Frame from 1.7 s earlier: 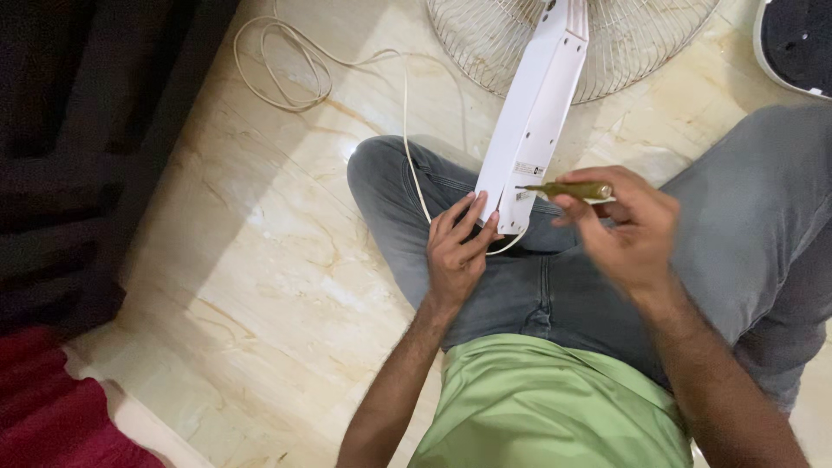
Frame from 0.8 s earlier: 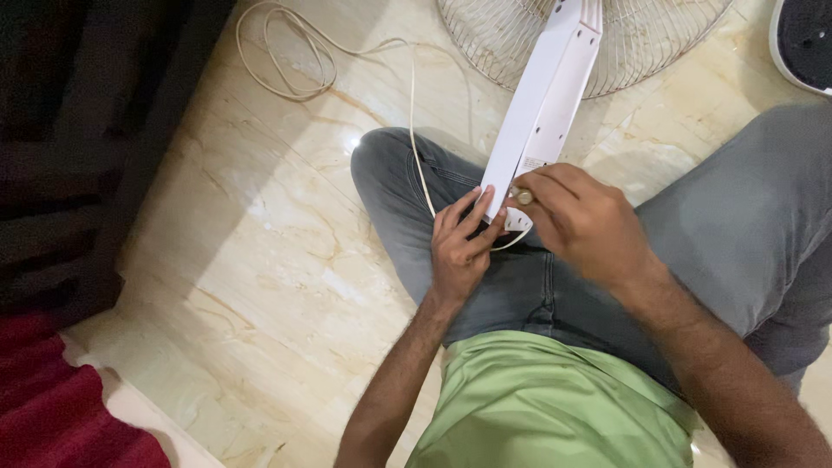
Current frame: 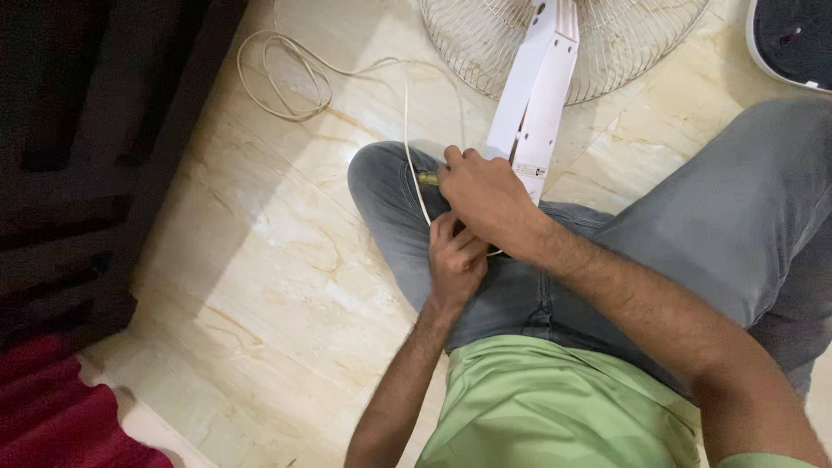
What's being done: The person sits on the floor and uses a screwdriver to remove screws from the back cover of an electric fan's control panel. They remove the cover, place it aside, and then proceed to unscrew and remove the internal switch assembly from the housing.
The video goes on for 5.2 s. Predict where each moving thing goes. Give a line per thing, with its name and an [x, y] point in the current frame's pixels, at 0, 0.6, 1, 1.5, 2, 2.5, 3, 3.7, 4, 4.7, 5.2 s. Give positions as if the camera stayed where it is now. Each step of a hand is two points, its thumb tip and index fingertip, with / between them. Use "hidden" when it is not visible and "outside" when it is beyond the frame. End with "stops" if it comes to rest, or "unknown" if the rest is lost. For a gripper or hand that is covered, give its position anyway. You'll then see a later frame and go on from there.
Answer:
yellow-green screwdriver: [432, 178] [532, 121] [573, 111] [541, 97] [526, 102] [466, 130] [567, 96] [560, 108] [566, 102] stops
white plastic back cover: [545, 120] [528, 159] [537, 143] [533, 152] [532, 155] [544, 105] [530, 143] [538, 132] [541, 128] [539, 126] [532, 127]
white electric fan: [543, 55] [540, 61] [542, 61] [545, 51] [552, 1] outside outside outside outside outside outside
left hand: [485, 244]/[489, 236] [488, 234]/[501, 213] [492, 234]/[502, 213] [489, 233]/[501, 213] [488, 233]/[500, 211] [489, 226]/[500, 201] [492, 226]/[500, 201] [490, 221]/[499, 196] [489, 220]/[501, 194] [483, 217]/[491, 181] [502, 151]/[490, 120]
right hand: [461, 195]/[456, 179] [532, 123]/[526, 117] [566, 116]/[563, 104] [531, 105]/[537, 96] [521, 121]/[530, 98] [493, 151]/[469, 116] [566, 108]/[560, 92] [508, 146]/[563, 113] [513, 142]/[567, 109] [507, 141]/[564, 110] [501, 137]/[559, 106]

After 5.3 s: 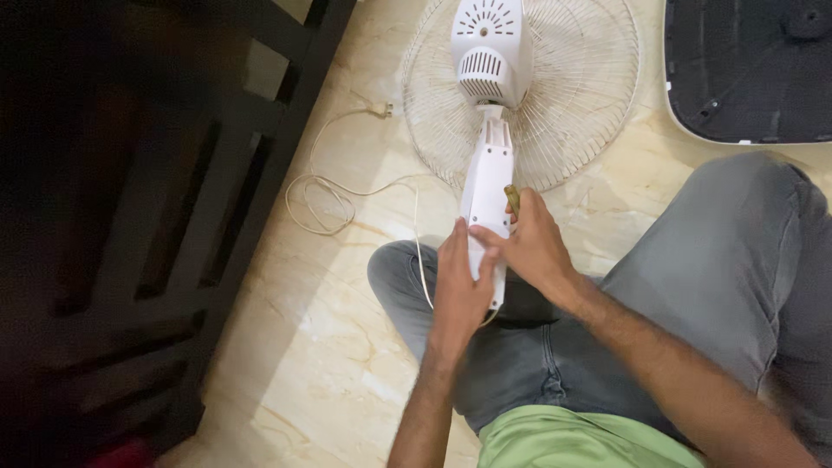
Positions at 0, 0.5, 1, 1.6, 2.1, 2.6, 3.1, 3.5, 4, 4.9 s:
yellow-green screwdriver: [514, 199] [533, 205] [529, 196] [555, 187] [543, 169] [542, 158] [539, 153] [565, 154] [628, 146] [673, 153]
white plastic back cover: [490, 218] [484, 225] [486, 224] [501, 230] [501, 231] [506, 231] [510, 230] [535, 231] [582, 224] [578, 202]
left hand: [496, 251]/[459, 220] [515, 271]/[458, 207] [497, 259]/[458, 203] [515, 255]/[479, 211] [518, 265]/[480, 216] [519, 264]/[484, 217] [534, 266]/[480, 217] [556, 261]/[503, 215] [567, 264]/[557, 232] [569, 243]/[568, 218]
right hand: [474, 231]/[512, 208] [513, 217]/[519, 212] [508, 196]/[509, 202] [518, 195]/[539, 192] [510, 189]/[528, 168] [490, 193]/[539, 171] [490, 190]/[538, 165] [514, 187]/[563, 165] [565, 173]/[620, 156] [660, 151]/[637, 169]

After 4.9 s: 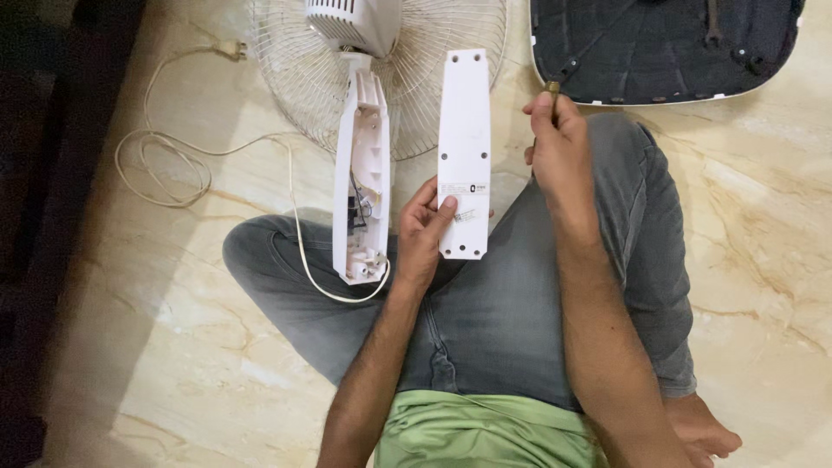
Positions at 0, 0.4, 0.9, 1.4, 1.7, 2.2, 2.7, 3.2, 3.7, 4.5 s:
yellow-green screwdriver: [551, 99] [497, 168] [502, 193] stops
white plastic back cover: [464, 155] [460, 154] [462, 145] [704, 165] [829, 224] [779, 244] [764, 246] [767, 240] [727, 222] [746, 226]
left hand: [455, 200]/[458, 172] [453, 197]/[453, 170] [453, 191]/[456, 164] [668, 208]/[667, 179] [772, 248]/[763, 225] [726, 197]/[716, 189] [705, 201]/[690, 197] [700, 188]/[672, 175] [695, 170]/[668, 157] [674, 168]/[669, 147]
right hand: [542, 97]/[525, 117] [495, 160]/[510, 150] [510, 123]/[516, 114] [695, 237]/[670, 207] [781, 277]/[775, 246] [762, 292]/[764, 270] [747, 290]/[753, 272] [734, 279]/[750, 265] [696, 269]/[707, 258] [741, 264]/[738, 257]

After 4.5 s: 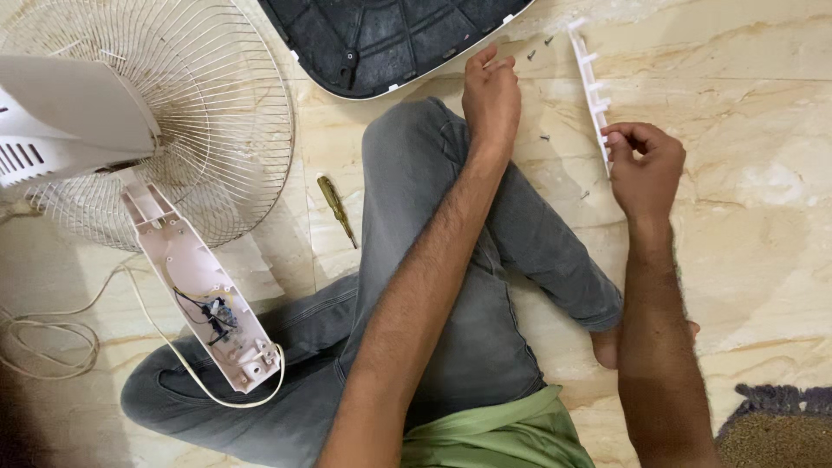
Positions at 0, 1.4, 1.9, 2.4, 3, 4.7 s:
white plastic back cover: [593, 99] [633, 82] [667, 92] [672, 77] stops
bunch of small screws: [553, 110] [553, 110] [553, 110] [581, 125] [580, 101] hidden
right hand: [612, 133]/[605, 128] [657, 138]/[643, 132] [664, 143]/[678, 118] [561, 193]/[627, 144] [553, 130]/[610, 84] [488, 64]/[483, 33]

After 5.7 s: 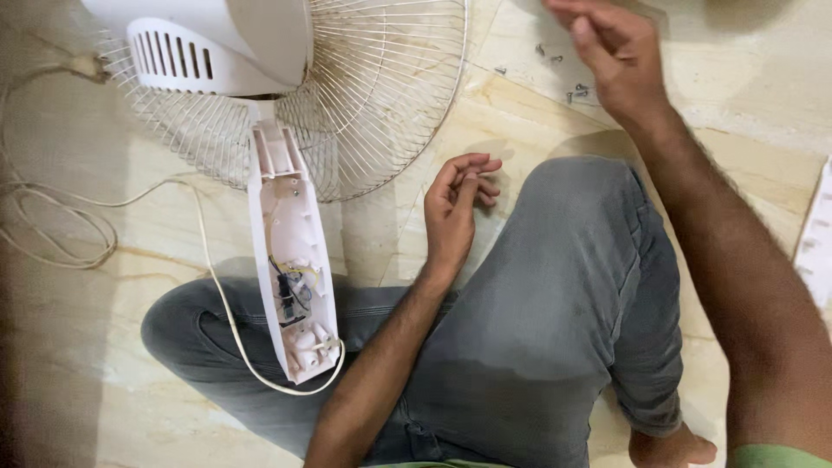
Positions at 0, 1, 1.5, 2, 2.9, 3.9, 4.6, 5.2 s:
white plastic back cover: [819, 241] [819, 241] [819, 241] [819, 241] [819, 241] outside [574, 76] [555, 24]
bunch of small screws: [572, 86] [531, 75] [510, 69] [530, 67] stops
left hand: [472, 172]/[487, 159] [477, 178]/[491, 158] [479, 173]/[492, 153] [475, 175]/[489, 155] [482, 175]/[489, 151] [255, 296]/[242, 284] [237, 218]/[246, 190] [252, 211]/[266, 178]
right hand: [571, 36]/[559, 10] [493, 100]/[487, 33] [511, 97]/[500, 76] [544, 125]/[576, 26] [693, 94]/[709, 69] [681, 0]/outside [423, 182]/[434, 153] [575, 75]/outside

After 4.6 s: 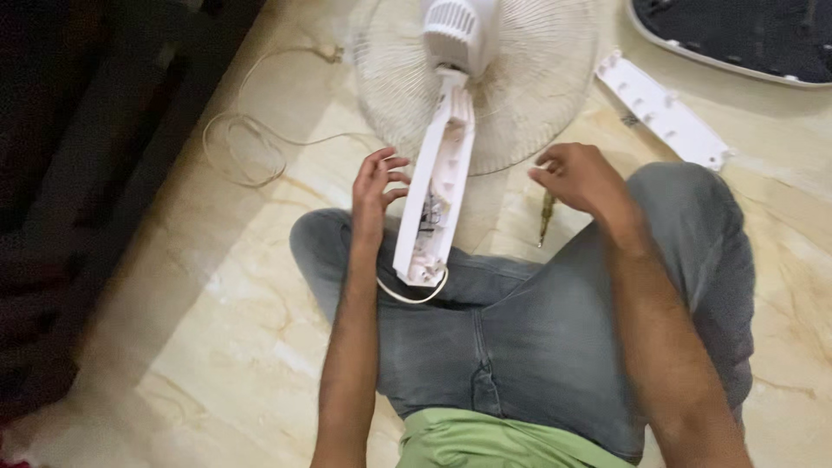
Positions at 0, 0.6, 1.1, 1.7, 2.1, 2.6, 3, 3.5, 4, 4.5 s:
yellow-green screwdriver: [546, 214] [546, 214] [546, 214] [546, 214] [546, 214] [546, 214] [540, 214] [522, 158] [464, 242] [451, 244]
white plastic back cover: [663, 112] [648, 94] [661, 93] [646, 104] [720, 32] hidden hidden hidden hidden hidden
white electric fan: [454, 94] [454, 94] [454, 94] [454, 94] [454, 90] [451, 92] [445, 97] [445, 112] [437, 125] [433, 144]
left hand: [382, 160]/[391, 149] [397, 157]/[409, 145] [399, 159]/[409, 147] [402, 159]/[411, 148] [407, 164]/[416, 153] [428, 189]/[431, 159] [438, 191]/[450, 173] [438, 185]/[460, 184] [410, 174]/[446, 175] [407, 175]/[451, 173]
right hand: [531, 169]/[539, 158] [650, 146]/[699, 82] [675, 122]/[702, 90] [645, 160]/[680, 87] [722, 97]/[767, 15] [565, 135]/[580, 117] [541, 187]/[571, 159] [568, 152]/[565, 156] [486, 237]/[493, 225] [470, 253]/[483, 233]

